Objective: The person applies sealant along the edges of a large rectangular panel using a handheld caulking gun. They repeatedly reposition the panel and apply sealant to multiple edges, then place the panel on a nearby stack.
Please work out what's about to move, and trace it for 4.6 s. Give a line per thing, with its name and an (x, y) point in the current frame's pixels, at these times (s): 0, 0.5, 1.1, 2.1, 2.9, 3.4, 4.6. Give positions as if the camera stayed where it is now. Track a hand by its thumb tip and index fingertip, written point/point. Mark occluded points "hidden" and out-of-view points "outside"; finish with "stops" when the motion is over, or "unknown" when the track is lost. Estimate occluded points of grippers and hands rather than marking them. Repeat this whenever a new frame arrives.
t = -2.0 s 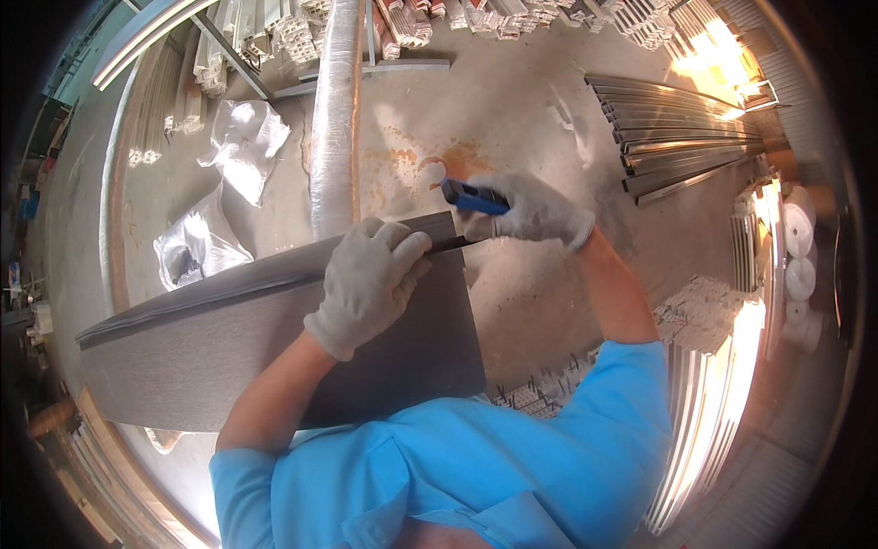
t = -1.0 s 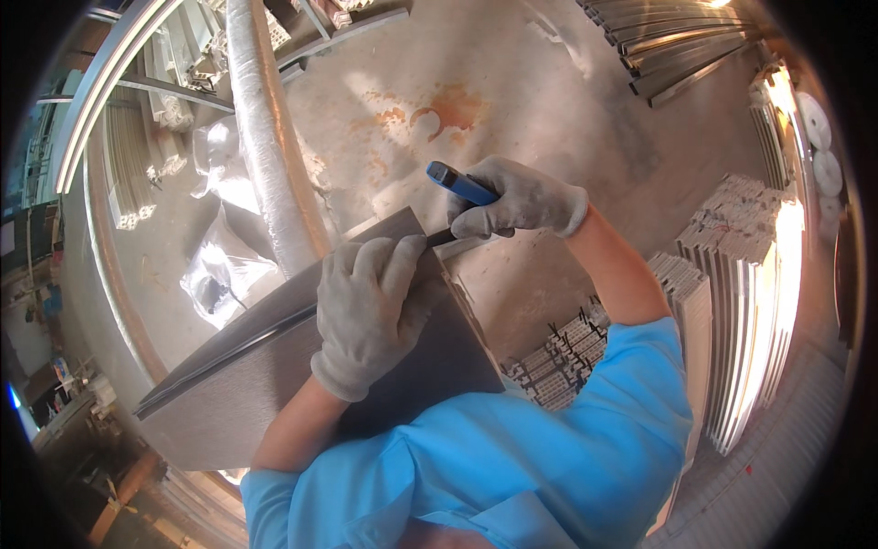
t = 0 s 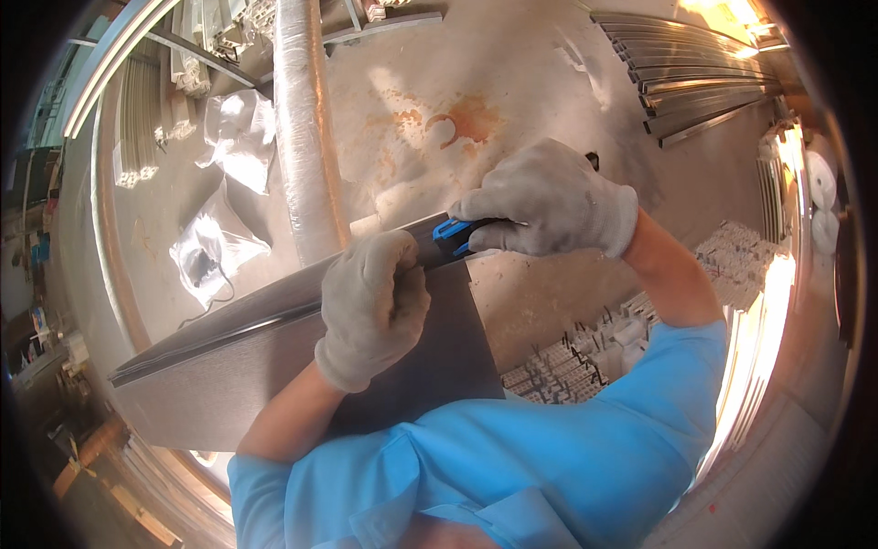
blue utility knife: (469, 229) (518, 207) (474, 212) (489, 250) (507, 250) (509, 231) (496, 215)
black rubber seal strip: (429, 261) (442, 261) (451, 255) (454, 266) (384, 290) (327, 308) (409, 276)
left hand: (402, 267)/(408, 254) (418, 278)/(419, 256) (436, 281)/(441, 249) (430, 293)/(445, 261) (332, 306)/(316, 301) (266, 332)/(244, 321) (370, 292)/(378, 278)
right hand: (471, 247)/(470, 219) (512, 248)/(494, 202) (464, 258)/(475, 247) (466, 280)/(467, 268) (477, 286)/(481, 272) (485, 269)/(477, 250) (478, 255)/(481, 226)

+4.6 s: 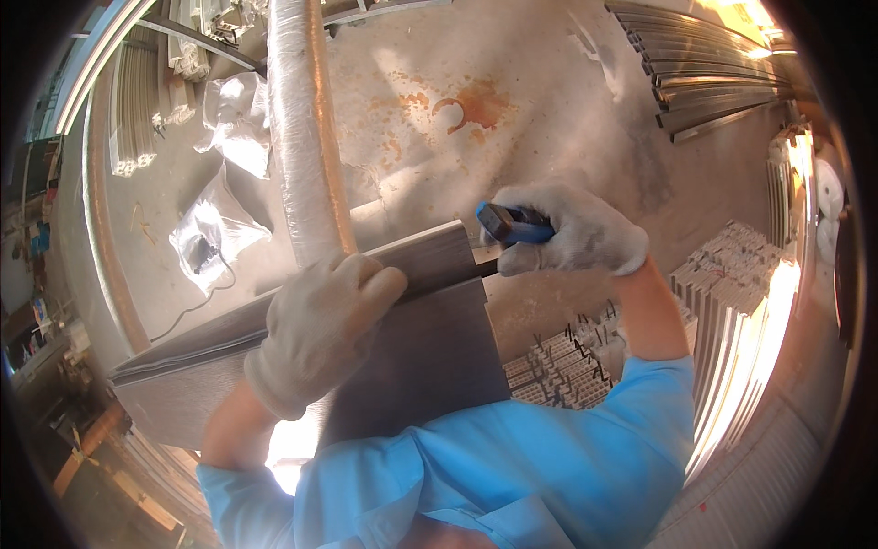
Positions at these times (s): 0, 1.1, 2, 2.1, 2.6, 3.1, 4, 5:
blue utility knife: (514, 224) (462, 249) (400, 274) (399, 274) (417, 267) (332, 291) (539, 250) (346, 278)
black rubber seal strip: (418, 288) (399, 299) (354, 306) (316, 316) (283, 334) (266, 335) (313, 323) (215, 339)
left hand: (375, 304)/(384, 290) (399, 325)/(380, 290) (352, 320)/(330, 295) (283, 333)/(266, 310) (209, 354)/(204, 354) (233, 354)/(217, 362) (221, 346)/(208, 358) (167, 346)/(165, 352)
right hand: (494, 269)/(498, 233) (480, 268)/(487, 243) (426, 276)/(423, 261) (430, 278)/(428, 261) (440, 284)/(451, 251) (347, 306)/(349, 279) (513, 287)/(521, 258) (346, 294)/(342, 269)

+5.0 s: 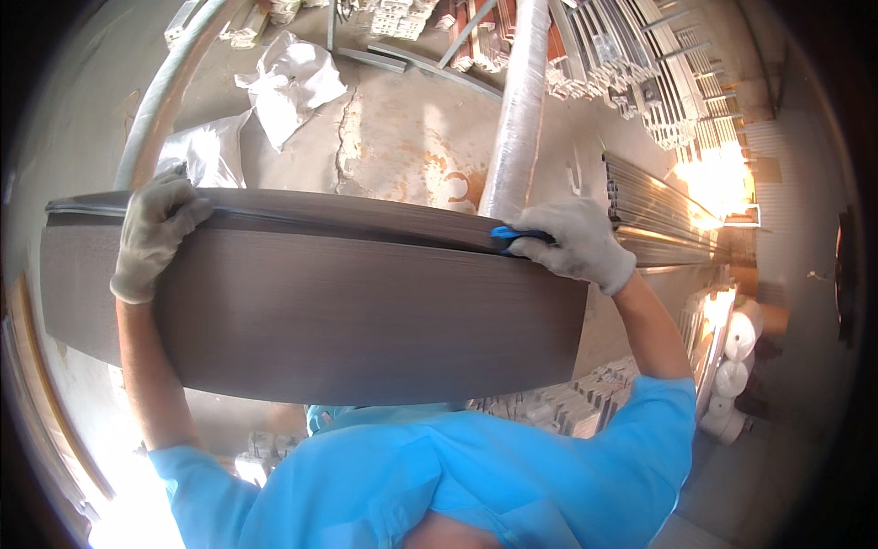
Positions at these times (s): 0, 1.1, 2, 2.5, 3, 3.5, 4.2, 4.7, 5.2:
blue utility knife: (521, 237) (347, 193) (122, 187) (85, 184) (77, 187) (139, 177) (120, 177) (64, 156) (83, 222)
black rubber seal strip: (329, 228) (117, 212) (92, 203) (82, 200) (77, 200) (101, 200) (88, 198) (87, 198) (78, 250)
left hand: (202, 207)/(187, 215) (54, 212)/(57, 212) (68, 201)/(74, 196) (71, 203)/(78, 196) (69, 203)/(77, 198) (61, 202)/(70, 204) (67, 196)/(77, 199) (85, 206)/(87, 186) (79, 209)/(88, 186)
right hand: (515, 248)/(517, 231) (336, 213)/(333, 188) (109, 206)/(123, 182) (78, 204)/(89, 177) (67, 205)/(77, 184) (132, 197)/(143, 171) (114, 196)/(122, 172) (54, 183)/(73, 148) (74, 234)/(93, 213)

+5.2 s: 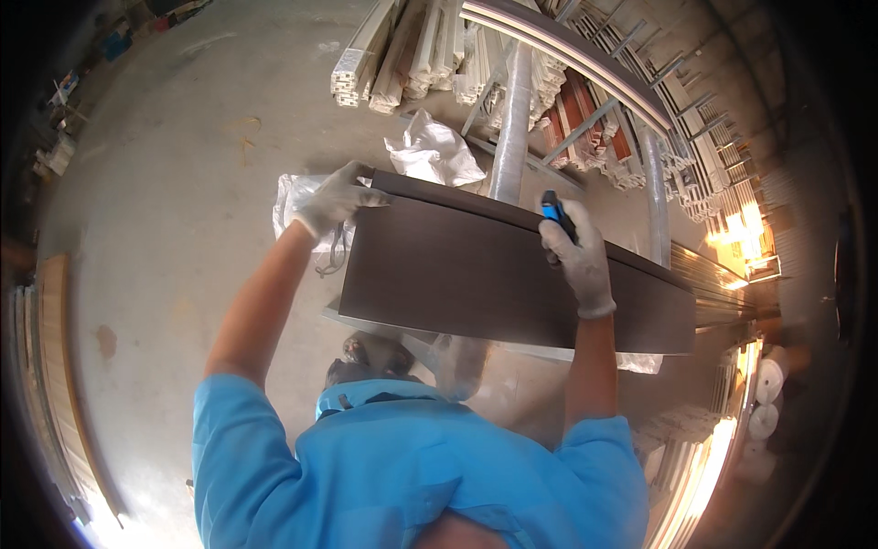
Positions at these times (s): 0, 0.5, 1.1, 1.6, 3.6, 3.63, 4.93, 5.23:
blue utility knife: (557, 220) (557, 304) (300, 257) (339, 266) (344, 369) (344, 371) (550, 451) (553, 450)
black rubber seal strip: (336, 240) (342, 215) (341, 211) (336, 213) (288, 170) (286, 164) hidden hidden
left hand: (380, 199)/(373, 182) (335, 211)/(346, 216) (294, 234)/(332, 239) (320, 218)/(332, 227) (299, 118)/(306, 111) (303, 102)/(312, 94) (748, 155)/(755, 144) (634, 216)/(641, 205)
right hand: (545, 223)/(547, 217) (620, 296)/(624, 278) (294, 285)/(300, 273) (327, 289)/(333, 287) (343, 371)/(357, 372) (338, 374)/(353, 376) (546, 442)/(543, 448) (550, 440)/(545, 444)

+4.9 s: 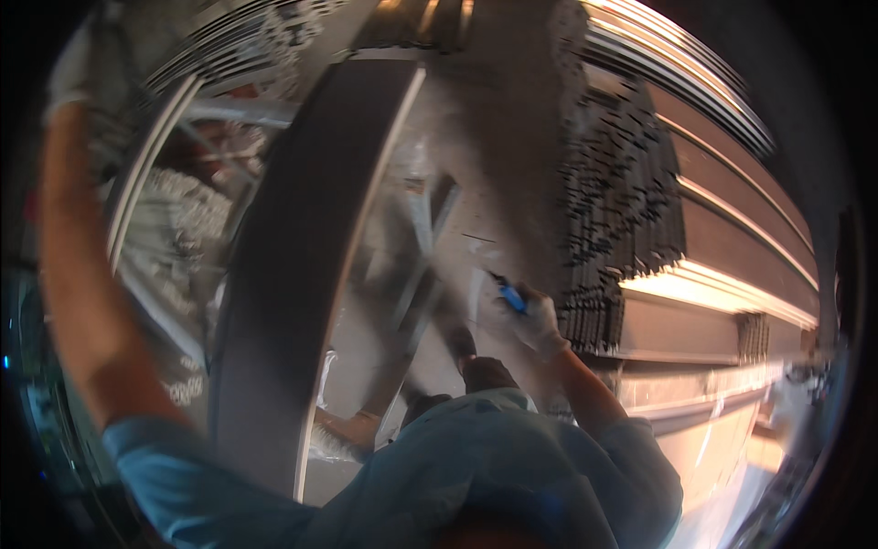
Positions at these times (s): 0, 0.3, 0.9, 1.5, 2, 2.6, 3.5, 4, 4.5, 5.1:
blue utility knife: (509, 294) (510, 288) (389, 248) (462, 260) hidden (754, 306) (600, 312) (596, 298) (647, 336) (631, 405)
dark brown grooved panel: (302, 247) (302, 247) (279, 280) (299, 323) (746, 337) (716, 390) (644, 347) (644, 325) (661, 316) (665, 325)
left hand: (127, 62)/(118, 52) (240, 165)/(235, 150) (230, 303)/(239, 296) (188, 282)/(193, 251) unknown
right hand: (492, 305)/(505, 299) (492, 296)/(500, 296) (367, 273)/(373, 259) (407, 272)/(433, 217) unknown

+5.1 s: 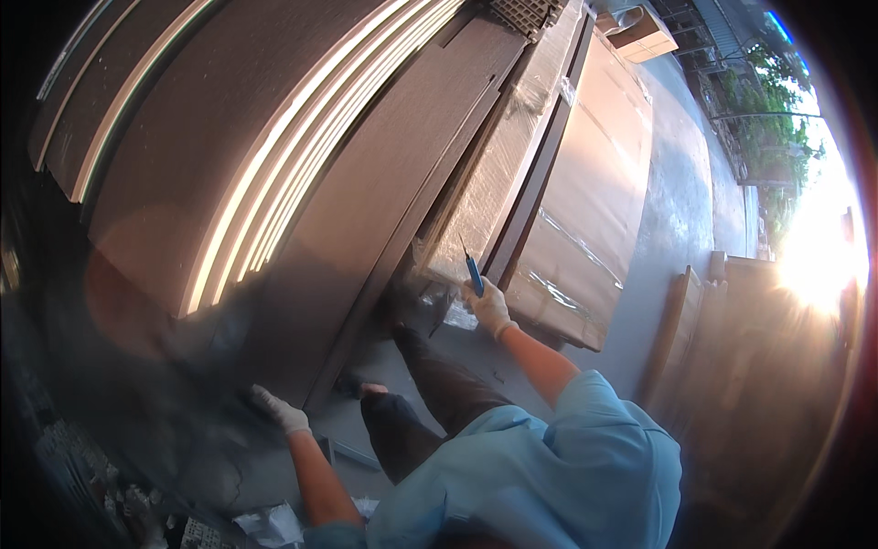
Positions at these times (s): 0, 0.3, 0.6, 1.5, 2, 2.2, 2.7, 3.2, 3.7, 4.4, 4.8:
blue utility knife: (473, 273) (498, 274) (508, 266) (354, 311) outside outside outside outside outside outside outside
dark brown grooved panel: (370, 213) (396, 167) (421, 138) (430, 201) (430, 201) (430, 201) hidden hidden hidden hidden hidden
left hand: (254, 398)/(256, 395) (271, 347)/(278, 338) (296, 278)/(311, 276) (386, 480)/(389, 470) (469, 514)/(472, 505) (444, 526)/(443, 515) outside outside outside outside outside
right hand: (461, 288)/(465, 286) (485, 285)/(488, 286) (496, 278)/(499, 279) (360, 321)/(377, 318) outside outside outside outside outside outside outside

